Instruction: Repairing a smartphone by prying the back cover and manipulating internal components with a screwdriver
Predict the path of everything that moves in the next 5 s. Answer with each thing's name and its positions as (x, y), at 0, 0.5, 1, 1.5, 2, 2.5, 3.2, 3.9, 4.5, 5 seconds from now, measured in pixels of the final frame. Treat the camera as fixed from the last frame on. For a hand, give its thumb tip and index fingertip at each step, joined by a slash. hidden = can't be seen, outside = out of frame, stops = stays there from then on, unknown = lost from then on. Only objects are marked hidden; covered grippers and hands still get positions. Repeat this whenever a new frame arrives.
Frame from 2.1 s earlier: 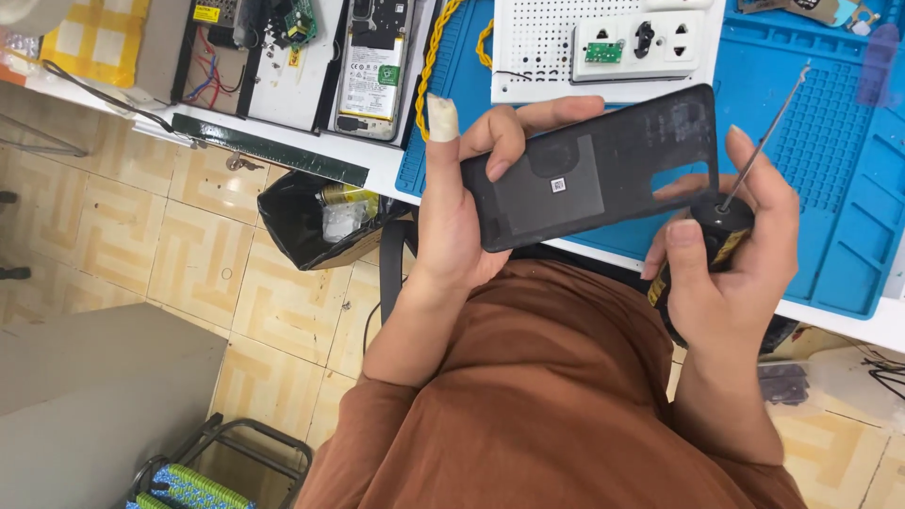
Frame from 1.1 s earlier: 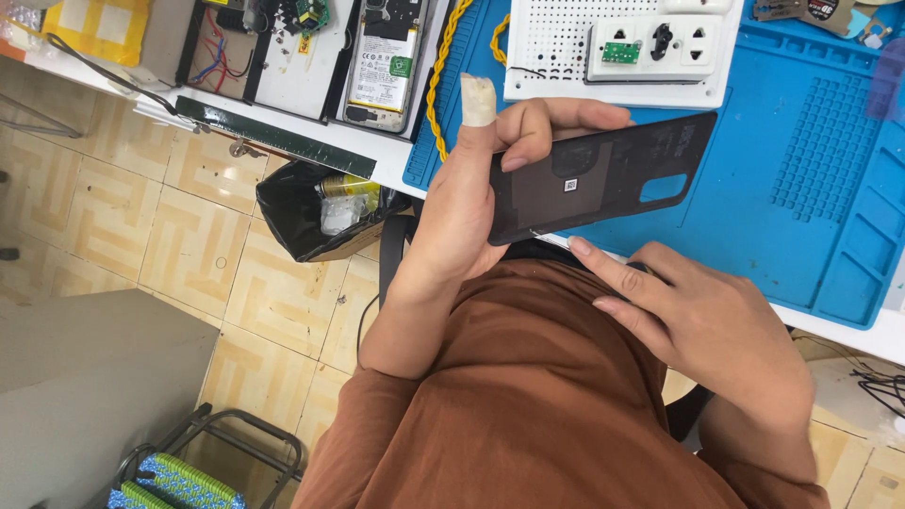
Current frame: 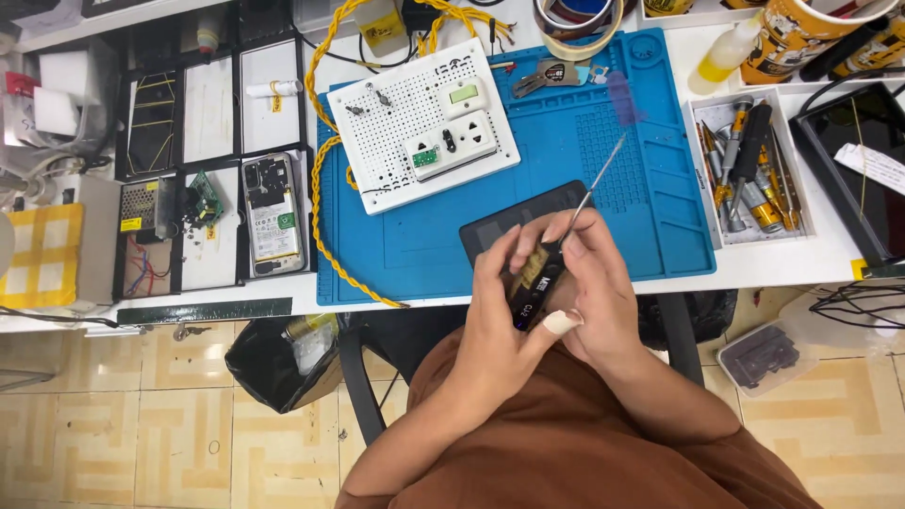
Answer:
black and gold electric screwdriver: (537, 280) (538, 307) (524, 303) (520, 301) (525, 307) (527, 307) (446, 381) (454, 431) (459, 434) (461, 438)
left hand: (578, 312)/(511, 228) (553, 338)/(511, 255) (551, 332)/(481, 266) (543, 329)/(474, 279) (551, 337)/(494, 291) (545, 337)/(492, 293) (459, 418)/(449, 348) (461, 465)/(459, 412) (459, 466)/(465, 423) (456, 468)/(467, 426)
right hand: (570, 239)/(551, 240) (579, 239)/(557, 261) (542, 257)/(521, 248) (555, 243)/(524, 233) (599, 225)/(565, 215) (600, 224)/(570, 218) (540, 328)/(530, 331) (520, 391)/(509, 397) (534, 394)/(521, 401) (543, 399)/(531, 404)

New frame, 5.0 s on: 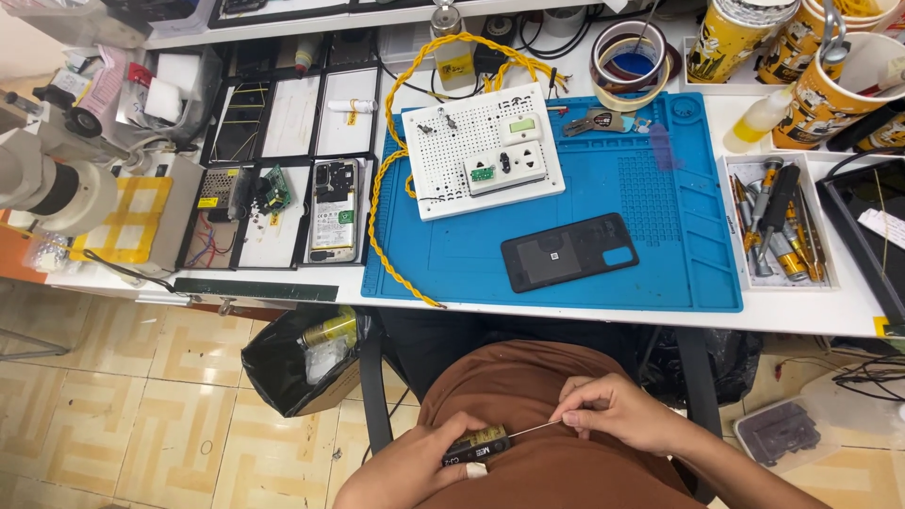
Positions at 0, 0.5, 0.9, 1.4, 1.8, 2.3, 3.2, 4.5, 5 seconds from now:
black and gold electric screwdriver: (479, 444) (479, 446) (425, 434) (466, 396) (517, 378) (457, 415) (424, 384) hidden hidden
left hand: (473, 469)/(487, 432) (473, 473)/(489, 433) (435, 465)/(419, 420) (480, 424)/(476, 384) (479, 427)/(475, 400) (467, 441)/(468, 405) (438, 414)/(433, 356) (607, 310)/(604, 330) (642, 297)/(638, 296)
right hand: (563, 418)/(549, 422) (566, 421)/(555, 429) (619, 389)/(607, 390) (667, 319)/(648, 305) (450, 490)/(404, 481) (549, 396)/(554, 395) (575, 400)/(592, 419) unknown

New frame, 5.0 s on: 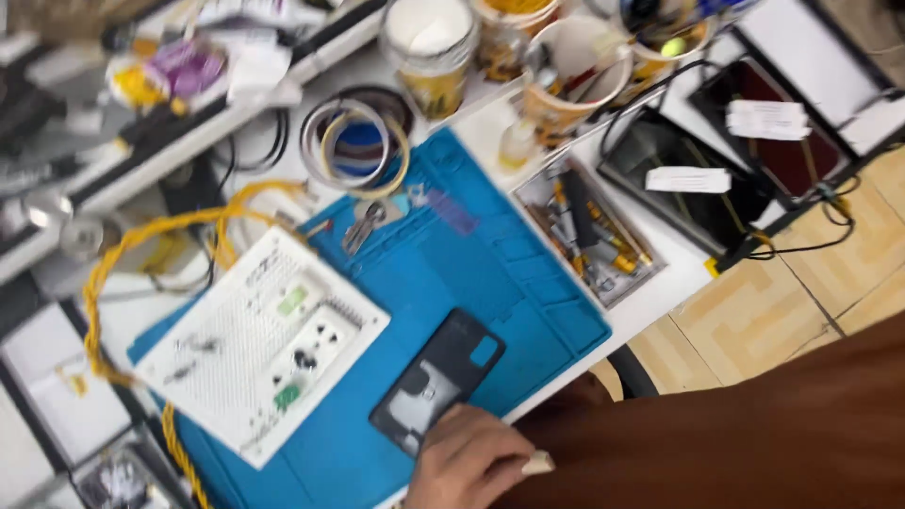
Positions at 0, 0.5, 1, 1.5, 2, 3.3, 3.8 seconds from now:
black phone back cover: (438, 379) (446, 367) (446, 343) (429, 293) (419, 318) outside outside
opened smartphone with exposed battery: (124, 488) (124, 488) (124, 488) (165, 467) (168, 432) outside (291, 463)
left hand: (532, 450)/(528, 448) (437, 416)/(413, 378) (417, 473)/(400, 444) outside outside outside outside

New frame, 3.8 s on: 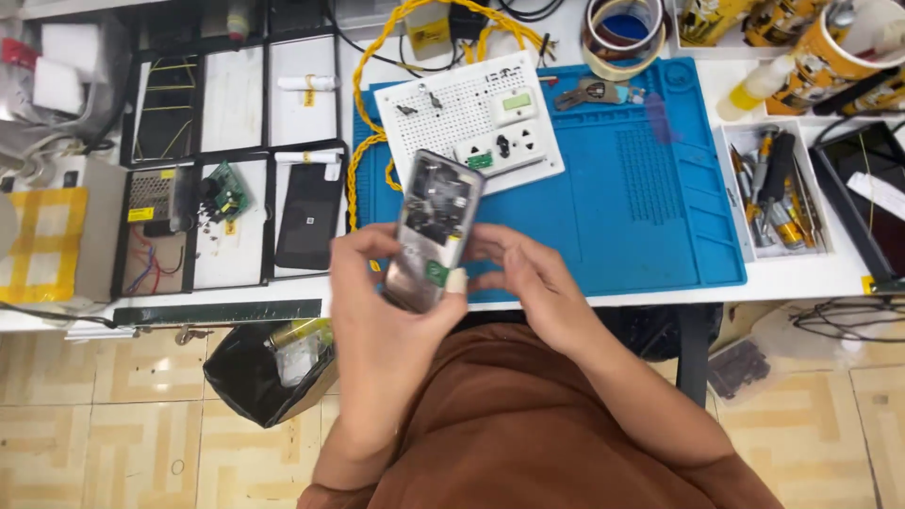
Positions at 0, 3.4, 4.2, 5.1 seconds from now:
black and gold electric screwdriver: hidden (848, 385) (641, 342) (631, 353)
opened smartphone with exposed battery: (433, 232) (495, 209) (510, 223) (502, 222)
left hand: (456, 279)/(397, 252) (503, 215)/(489, 175) (488, 213)/(511, 194) (476, 214)/(506, 194)
right hand: (508, 252)/(463, 233) (831, 406)/(827, 373) (626, 349)/(599, 300) (608, 355)/(586, 305)

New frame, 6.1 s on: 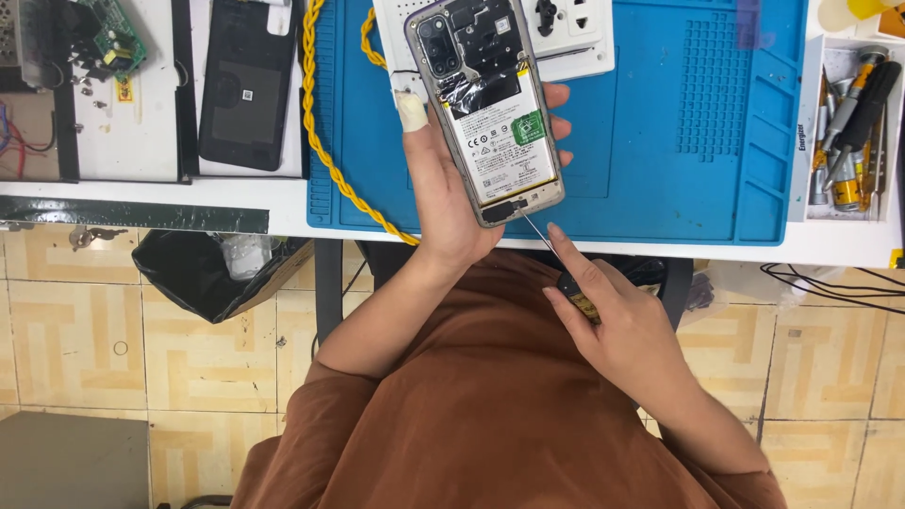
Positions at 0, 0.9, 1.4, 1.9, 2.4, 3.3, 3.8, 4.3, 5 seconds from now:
black and gold electric screwdriver: (577, 296) (557, 298) (549, 302) (550, 302) (546, 302) (534, 306) (540, 305) (540, 303) (546, 301)
opened smartphone with exposed battery: (485, 109) (473, 106) stops
left hand: (417, 106)/(529, 72) (396, 105)/(513, 65) (395, 106)/(513, 62) (395, 106)/(513, 64) (395, 107)/(513, 66) (389, 111)/(502, 61) stops
right hand: (550, 291)/(557, 234) (527, 295)/(536, 235) (521, 298)/(529, 237) (522, 298)/(531, 237) (517, 299)/(527, 238) (506, 299)/(514, 240) (510, 301)/(519, 238) (511, 299)/(521, 236) (518, 297)/(529, 235)

